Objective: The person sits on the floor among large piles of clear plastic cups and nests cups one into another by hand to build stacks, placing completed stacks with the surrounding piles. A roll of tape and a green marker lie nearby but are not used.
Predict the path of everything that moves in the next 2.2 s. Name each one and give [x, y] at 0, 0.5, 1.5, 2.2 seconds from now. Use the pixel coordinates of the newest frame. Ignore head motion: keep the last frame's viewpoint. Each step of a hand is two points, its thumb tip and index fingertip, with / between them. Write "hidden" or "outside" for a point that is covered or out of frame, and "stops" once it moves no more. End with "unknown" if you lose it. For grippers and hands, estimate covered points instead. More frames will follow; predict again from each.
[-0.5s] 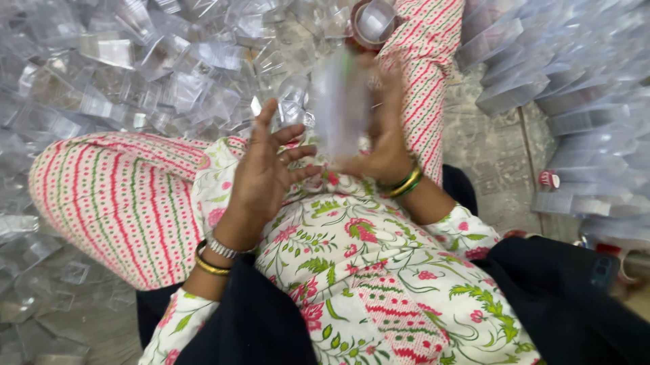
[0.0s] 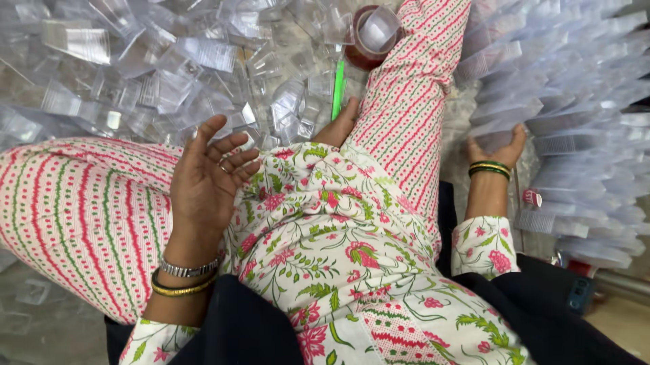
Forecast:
single clear plastic cup: [264, 67] [264, 67] [255, 51] [233, 140]
left hand: [195, 134]/[222, 120] [166, 118]/[196, 106] [186, 122]/[207, 114] [230, 132]/[225, 106]
right hand: [528, 120]/[514, 113] [432, 60]/[442, 45] [269, 38]/[274, 36] [262, 94]/[262, 84]

